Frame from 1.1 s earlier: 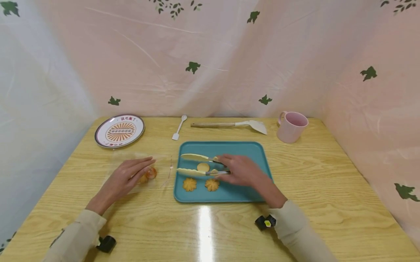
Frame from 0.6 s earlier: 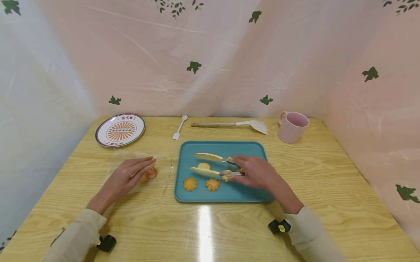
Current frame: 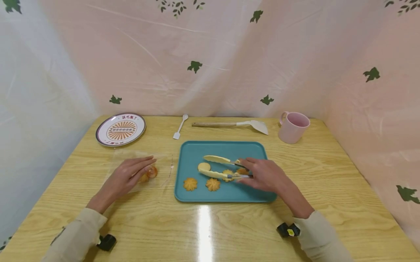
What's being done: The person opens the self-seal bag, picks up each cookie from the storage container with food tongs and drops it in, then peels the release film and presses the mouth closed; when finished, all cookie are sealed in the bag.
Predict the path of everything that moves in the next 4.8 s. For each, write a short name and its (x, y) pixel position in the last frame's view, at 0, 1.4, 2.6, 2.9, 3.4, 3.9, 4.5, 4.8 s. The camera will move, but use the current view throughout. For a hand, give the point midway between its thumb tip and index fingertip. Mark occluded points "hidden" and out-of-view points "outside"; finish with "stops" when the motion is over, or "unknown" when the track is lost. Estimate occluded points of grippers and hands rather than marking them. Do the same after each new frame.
cream-tipped food tongs: (228, 169) (228, 170) (227, 170) (226, 170) (222, 169) (213, 168) (198, 169) (193, 169)
smooth round cookie: (204, 167) (204, 167) (203, 168) (203, 167) (197, 166) (187, 166) (172, 169) (167, 170)
right hand: (239, 172) (239, 173) (238, 173) (237, 173) (232, 172) (224, 171) (209, 171) (203, 172)

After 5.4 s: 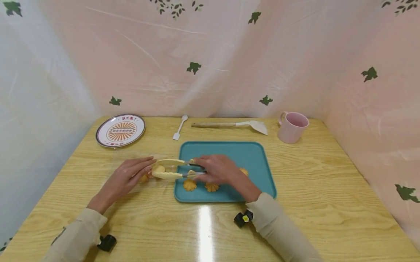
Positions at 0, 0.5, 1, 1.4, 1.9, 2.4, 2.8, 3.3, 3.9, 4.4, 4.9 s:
cream-tipped food tongs: (184, 169) (180, 169) (177, 169) (175, 169) (174, 170) (177, 170) (185, 169) (202, 169) (214, 174) (217, 180) (218, 183)
right hand: (194, 171) (190, 171) (187, 171) (185, 172) (184, 172) (187, 172) (195, 172) (212, 172) (224, 176) (227, 181) (228, 185)

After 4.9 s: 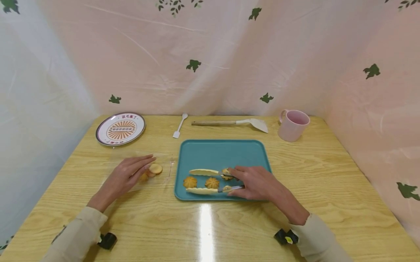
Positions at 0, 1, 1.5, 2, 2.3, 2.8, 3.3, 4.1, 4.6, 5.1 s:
cream-tipped food tongs: (219, 182) (218, 183) (217, 182) (217, 182) (218, 181) (216, 182) (216, 181) (208, 174) (200, 170) (192, 170)
flower-shaped cookie: (190, 182) (190, 182) (190, 182) (190, 181) (190, 180) (190, 181) (190, 181) (182, 173) (174, 169) (167, 170)
right hand: (229, 183) (228, 184) (228, 184) (228, 184) (228, 183) (227, 184) (227, 183) (219, 176) (210, 173) (202, 172)

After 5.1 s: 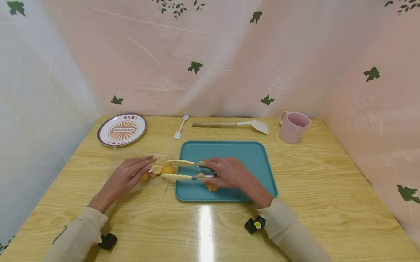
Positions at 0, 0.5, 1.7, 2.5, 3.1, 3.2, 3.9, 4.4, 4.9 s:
cream-tipped food tongs: (193, 171) (186, 170) (178, 171) (175, 172) (182, 171) (185, 171) (204, 171) (217, 174) (227, 178)
flower-shaped cookie: (168, 170) (161, 170) (155, 171) (151, 173) (149, 177) stops
right hand: (203, 173) (196, 173) (188, 173) (185, 174) (191, 173) (194, 173) (213, 174) (226, 178) (237, 182)

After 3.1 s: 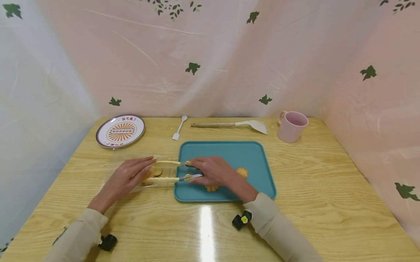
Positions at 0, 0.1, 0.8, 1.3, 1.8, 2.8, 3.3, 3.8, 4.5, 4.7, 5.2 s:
cream-tipped food tongs: (180, 172) (183, 171) (202, 171) (215, 175) (226, 178) (239, 188) (240, 188) (239, 188) (239, 188) (239, 188) (236, 183)
flower-shaped cookie: (212, 188) (212, 188) (212, 188) (212, 188) (212, 188) (212, 188) (212, 188) (212, 188) (210, 184) (210, 184) (207, 180)
right hand: (190, 173) (193, 173) (211, 174) (225, 178) (236, 181) (249, 191) (249, 191) (250, 190) (250, 190) (250, 190) (246, 185)

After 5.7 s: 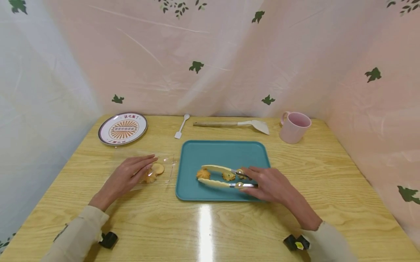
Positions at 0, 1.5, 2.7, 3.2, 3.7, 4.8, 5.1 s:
cream-tipped food tongs: (231, 178) (199, 170) (187, 169) (183, 169) (183, 168) (178, 169) (177, 169)
flower-shaped cookie: (203, 175) (172, 168) (162, 168) (160, 167) (159, 166) (154, 167) (154, 167)
right hand: (240, 180) (209, 173) (196, 173) (193, 172) (193, 172) (187, 172) (186, 172)

